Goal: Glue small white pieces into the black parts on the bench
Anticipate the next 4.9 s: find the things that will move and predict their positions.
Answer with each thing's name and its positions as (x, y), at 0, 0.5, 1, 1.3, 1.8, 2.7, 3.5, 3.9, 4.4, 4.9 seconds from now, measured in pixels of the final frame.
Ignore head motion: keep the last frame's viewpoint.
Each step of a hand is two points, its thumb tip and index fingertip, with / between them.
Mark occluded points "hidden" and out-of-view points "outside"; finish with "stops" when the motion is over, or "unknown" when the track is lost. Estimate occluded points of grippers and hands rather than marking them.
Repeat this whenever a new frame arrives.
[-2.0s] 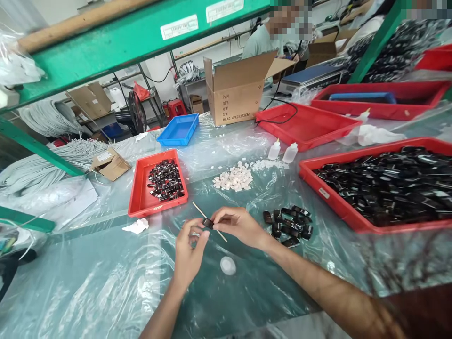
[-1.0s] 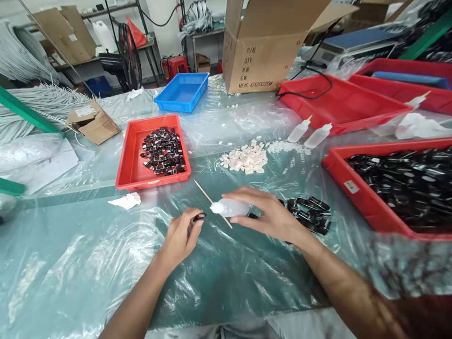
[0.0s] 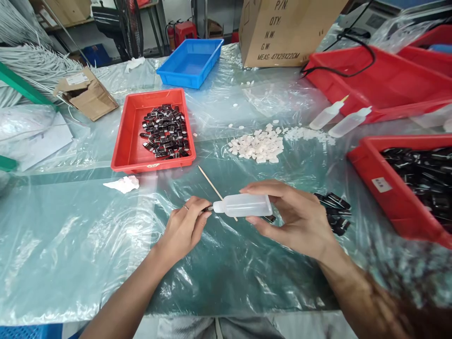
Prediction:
translucent glue bottle: (244, 205) (243, 211) (237, 220) (243, 214) (248, 211) (243, 215) (241, 223) (244, 217) (240, 217) (259, 174)
right hand: (248, 213)/(245, 195) (250, 217)/(243, 199) (254, 223)/(234, 216) (252, 219)/(244, 203) (251, 218)/(251, 197) (245, 223)/(245, 203) (246, 228)/(242, 210) (248, 222)/(246, 203) (247, 222)/(240, 212) (255, 182)/(245, 172)

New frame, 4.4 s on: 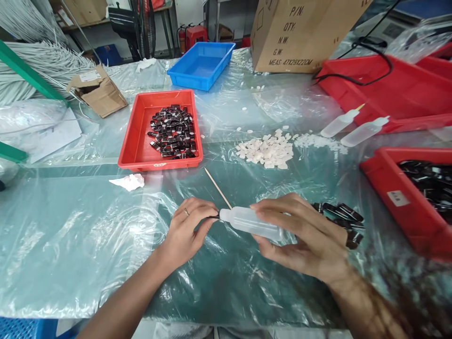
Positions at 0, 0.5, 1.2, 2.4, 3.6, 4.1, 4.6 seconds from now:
translucent glue bottle: (251, 222) (269, 179) (241, 188) stops
black plastic part: (214, 217) (213, 217) (210, 216) (215, 226) hidden hidden (203, 216)
left hand: (214, 217)/(220, 217) (211, 219)/(214, 214) (212, 219)/(213, 215) (220, 230)/(219, 229) unknown
right hand: (257, 228)/(252, 217) (266, 187)/(255, 176) (276, 151)/(280, 154) (234, 230)/(221, 235) (297, 134)/(300, 131) (304, 128)/(304, 128) (241, 216)/(247, 217)

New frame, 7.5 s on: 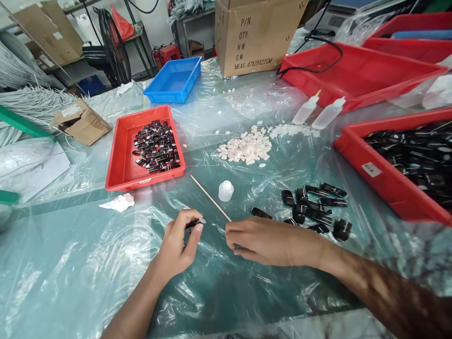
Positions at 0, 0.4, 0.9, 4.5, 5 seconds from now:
black plastic part: (194, 223) (206, 230) (207, 230) (229, 226) (199, 211)
left hand: (200, 226)/(201, 220) (212, 234)/(212, 227) (212, 234)/(213, 228) unknown

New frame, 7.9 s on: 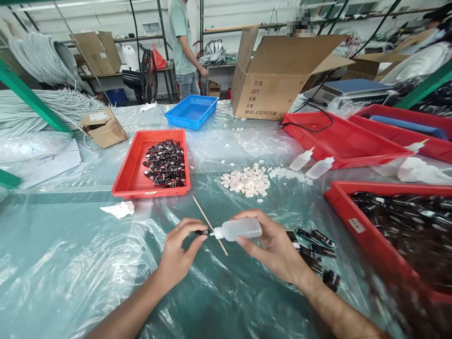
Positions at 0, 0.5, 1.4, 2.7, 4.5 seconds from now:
translucent glue bottle: (239, 229) (235, 242) (236, 246) (232, 216) (232, 216)
black plastic part: (202, 232) (203, 235) (206, 238) (210, 245) (218, 256)
left hand: (205, 235)/(207, 230) (206, 237)/(208, 232) (207, 239)/(212, 237) (212, 249)/(214, 243) (226, 261)/(226, 259)
right hand: (234, 235)/(234, 224) (235, 246)/(227, 235) (237, 252)/(225, 238) (259, 201)/(263, 205) (279, 176)/(284, 173)

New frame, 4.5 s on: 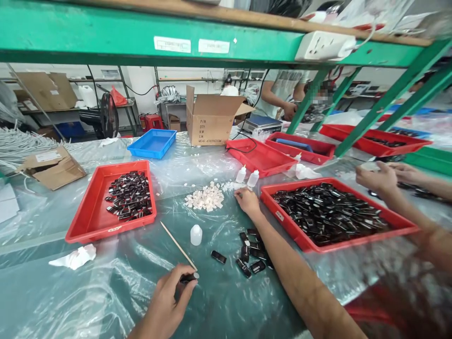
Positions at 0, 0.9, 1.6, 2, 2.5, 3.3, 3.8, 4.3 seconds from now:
black plastic part: (187, 278) (179, 271) (188, 286) (187, 282) (185, 280) hidden hidden hidden
black plastic part: hidden hidden hidden hidden hidden hidden (239, 226) (184, 270)
small whitish insert: hidden (185, 268) (190, 282) hidden hidden hidden hidden hidden
left hand: (194, 279)/(195, 278) (184, 274)/(185, 269) (185, 288)/(193, 285) (183, 284)/(192, 282) (185, 286)/(188, 282) (127, 239)/(129, 249) unknown
right hand: (230, 192)/(233, 190) (185, 277)/(189, 273) (191, 290)/(195, 281) (187, 280)/(193, 278) (186, 286)/(196, 273) (220, 205)/(226, 212) (234, 230)/(235, 230) (203, 249)/(200, 257)

